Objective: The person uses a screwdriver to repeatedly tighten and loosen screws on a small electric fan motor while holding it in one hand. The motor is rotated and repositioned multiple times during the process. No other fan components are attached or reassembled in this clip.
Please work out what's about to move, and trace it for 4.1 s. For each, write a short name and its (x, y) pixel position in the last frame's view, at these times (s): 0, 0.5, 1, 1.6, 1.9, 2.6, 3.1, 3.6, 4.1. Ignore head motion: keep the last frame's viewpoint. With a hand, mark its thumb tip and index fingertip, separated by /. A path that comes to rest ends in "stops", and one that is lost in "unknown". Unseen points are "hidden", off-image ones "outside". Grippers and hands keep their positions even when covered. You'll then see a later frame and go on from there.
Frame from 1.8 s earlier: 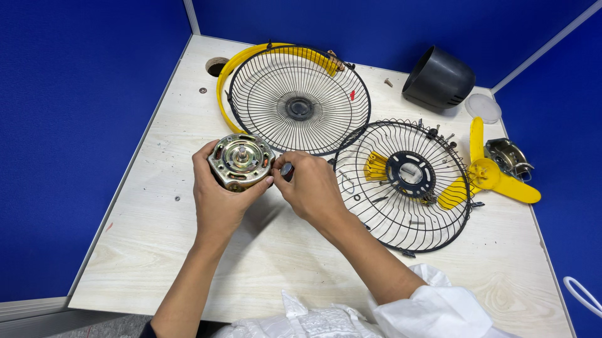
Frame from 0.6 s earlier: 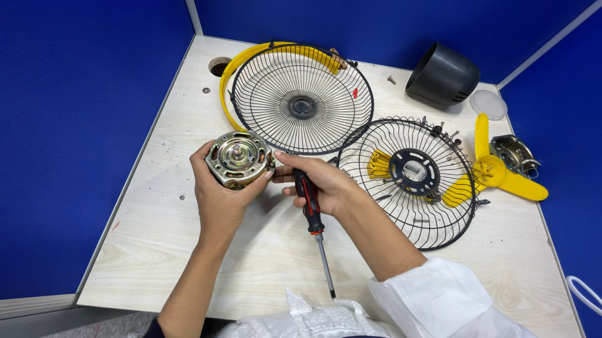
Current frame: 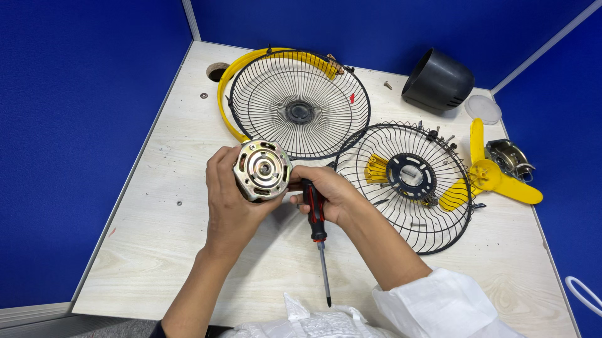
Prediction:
metal fan motor: (262, 170) (267, 177) (221, 156) (131, 158) (123, 157) (214, 162) (246, 160) (245, 166) (225, 173)
black and red screwdriver: (318, 231) (325, 232) (336, 228) (275, 196) (261, 194) (310, 203) (336, 211) (318, 205) (323, 205)
long metal screw: hidden hidden (284, 193) (221, 180) (185, 183) stops
left hand: (286, 194)/(241, 147) (285, 203)/(250, 155) (257, 171)/(194, 141) (163, 151)/(90, 149) (158, 150)/(84, 148) (247, 166)/(187, 145) (277, 171)/(220, 142) (241, 150)/(218, 146) (201, 154)/(215, 164)
right hand: (291, 172)/(286, 180) (290, 183)/(294, 187) (290, 192)/(295, 196) (235, 186)/(241, 184) (207, 199)/(205, 184) (256, 168)/(268, 158) (282, 144)/(292, 161) (262, 150)/(265, 166) (291, 158)/(296, 147)

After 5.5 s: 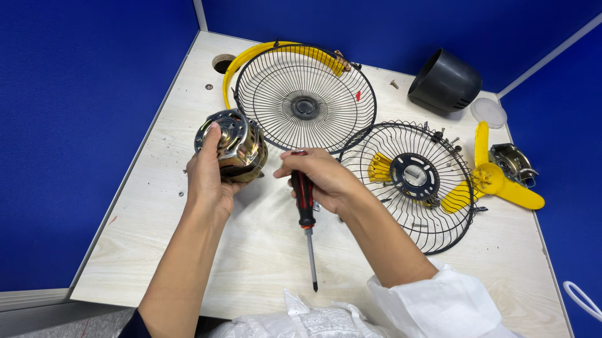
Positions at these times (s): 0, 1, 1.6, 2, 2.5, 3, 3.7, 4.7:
metal fan motor: (232, 146) (247, 143) stops
black and red screwdriver: (306, 215) (316, 103) (301, 103) (296, 104) (294, 106) (287, 109) (279, 106) (286, 106)
left hand: (213, 127)/(228, 136) (238, 131)/(231, 140) (234, 133)/(224, 140) stops
right hand: (282, 167)/(282, 161) (319, 47)/(335, 40) (289, 65)/(307, 55) (276, 65)/(294, 47) (262, 74)/(308, 46) (282, 93)/(294, 5) (263, 64)/(297, 45) (251, 53)/(285, 46)

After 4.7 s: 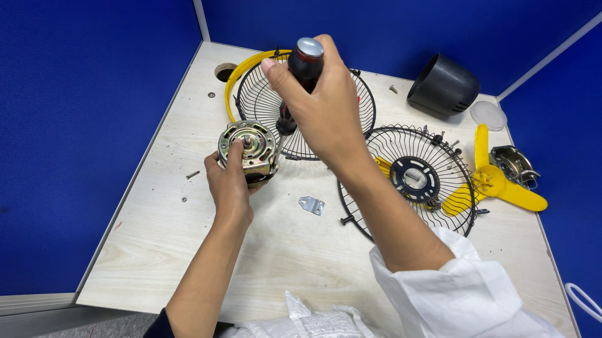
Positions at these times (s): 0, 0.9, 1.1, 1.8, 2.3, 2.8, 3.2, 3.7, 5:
black and red screwdriver: (291, 112) (287, 111) (299, 90) (289, 114) (290, 111) (295, 110) (295, 108) (297, 113) (295, 115)
right hand: (257, 61)/(290, 55) (288, 83)/(279, 38) (258, 73)/(295, 52) (274, 74)/(290, 41) (318, 46)/(290, 30) (282, 76)/(290, 31) (305, 81)/(299, 33) (279, 82)/(292, 27) (265, 83)/(308, 69)

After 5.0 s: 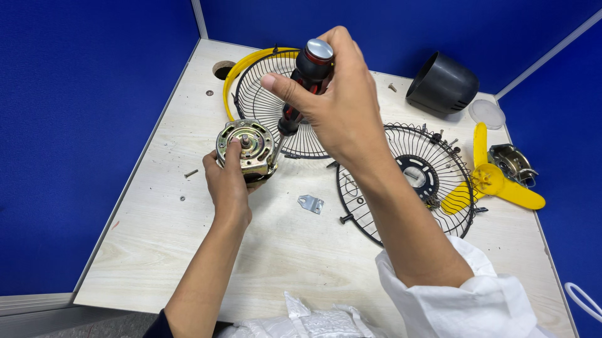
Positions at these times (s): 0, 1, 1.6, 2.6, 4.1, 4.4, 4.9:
black and red screwdriver: (293, 113) (330, 225) (321, 223) (302, 230) (311, 225) (310, 223) (288, 162)
right hand: (263, 80)/(306, 66) (289, 168)/(281, 180) (287, 164)/(281, 175) (279, 172)/(274, 178) (297, 160)/(272, 176) (298, 158)/(289, 165) (274, 166)/(276, 162)

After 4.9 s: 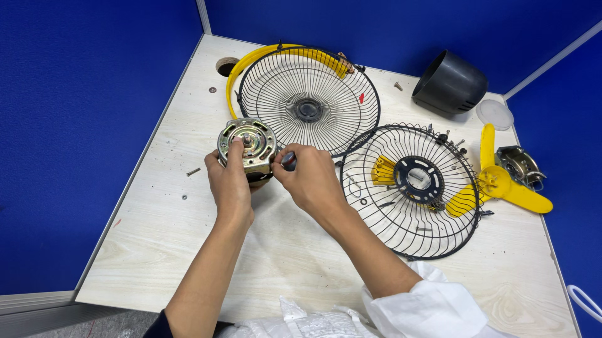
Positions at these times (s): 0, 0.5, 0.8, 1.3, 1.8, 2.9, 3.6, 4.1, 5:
black and red screwdriver: (290, 162) (283, 161) (298, 151) (327, 110) (303, 117) (294, 115) (297, 111) (298, 117) (296, 119)
right hand: (276, 167)/(278, 163) (271, 168)/(281, 161) (281, 156)/(295, 140) (315, 90)/(334, 62) (286, 93)/(303, 64) (302, 90)/(288, 40) (293, 74)/(301, 36) (324, 80)/(315, 43) (285, 87)/(309, 56)

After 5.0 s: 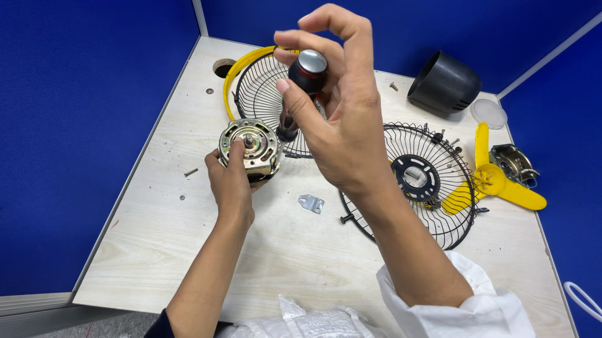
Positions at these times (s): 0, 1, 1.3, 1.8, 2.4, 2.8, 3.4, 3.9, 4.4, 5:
metal fan motor: (249, 149) (247, 150) (246, 150) (246, 149) (246, 149) (244, 149) (248, 151) (245, 150) (239, 150) (237, 150)
black and red screwdriver: (292, 116) (285, 111) (289, 121) (279, 109) (292, 108) (271, 105) (293, 106) (289, 112) (345, 147) (315, 221)
left hand: (239, 141)/(226, 149) (236, 144)/(225, 150) (236, 142)/(225, 150) (235, 141)/(225, 148) (236, 141)/(226, 148) (233, 142)/(227, 150) (238, 143)/(225, 149) (234, 141)/(226, 149) (226, 140)/(224, 148) (222, 140)/(222, 150)
right hand: (280, 85)/(303, 54) (277, 72)/(279, 52) (270, 89)/(302, 46) (293, 69)/(293, 21) (263, 92)/(288, 61) (250, 111)/(270, 75) (252, 87)/(278, 51) (272, 95)/(325, 3) (330, 69)/(335, 60) (281, 165)/(272, 173)

